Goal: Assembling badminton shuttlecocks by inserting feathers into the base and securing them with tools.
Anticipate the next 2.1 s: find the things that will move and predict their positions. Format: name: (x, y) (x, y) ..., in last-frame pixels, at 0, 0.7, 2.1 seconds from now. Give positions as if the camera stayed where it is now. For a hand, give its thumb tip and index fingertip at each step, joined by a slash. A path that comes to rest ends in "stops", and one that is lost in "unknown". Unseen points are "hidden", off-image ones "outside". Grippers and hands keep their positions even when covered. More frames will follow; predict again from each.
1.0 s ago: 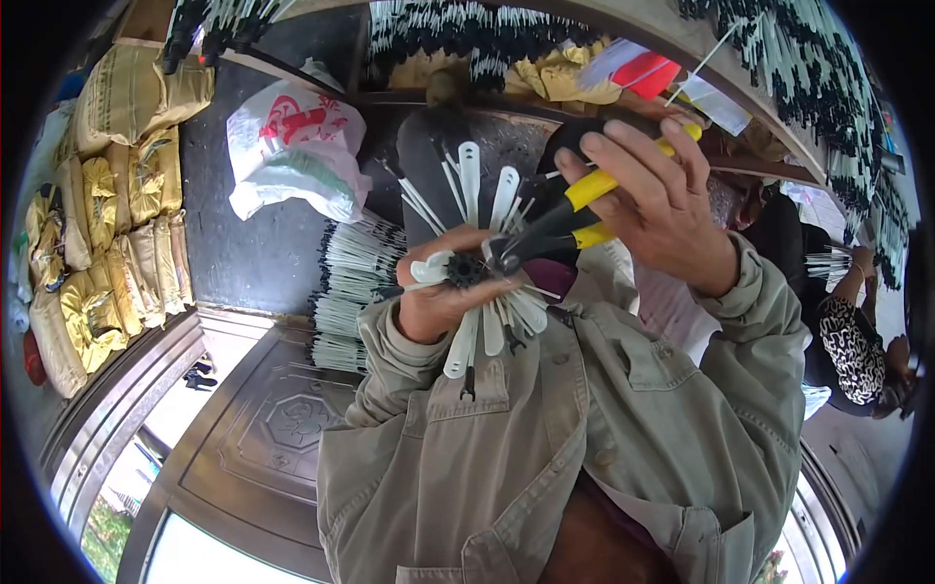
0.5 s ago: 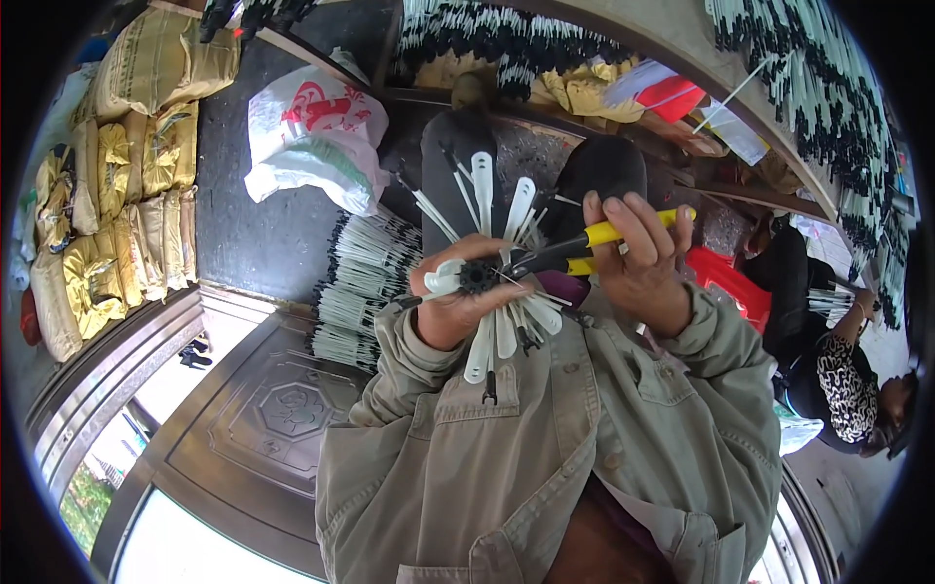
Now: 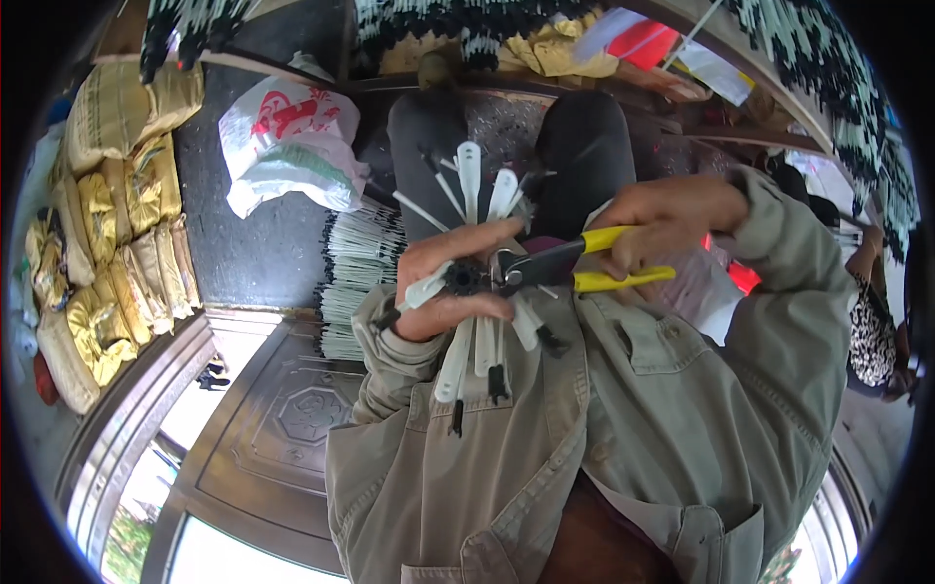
yellow-handled pliers: (573, 264) (572, 272) (604, 217)
bundle of white ribs with black hub: (467, 277) (474, 270) (496, 244)
left hand: (518, 317)/(509, 231) (517, 320)/(528, 241) (543, 272)/(526, 222)
right hand: (625, 294)/(604, 259) (636, 300)/(601, 241) (643, 234)/(640, 204)

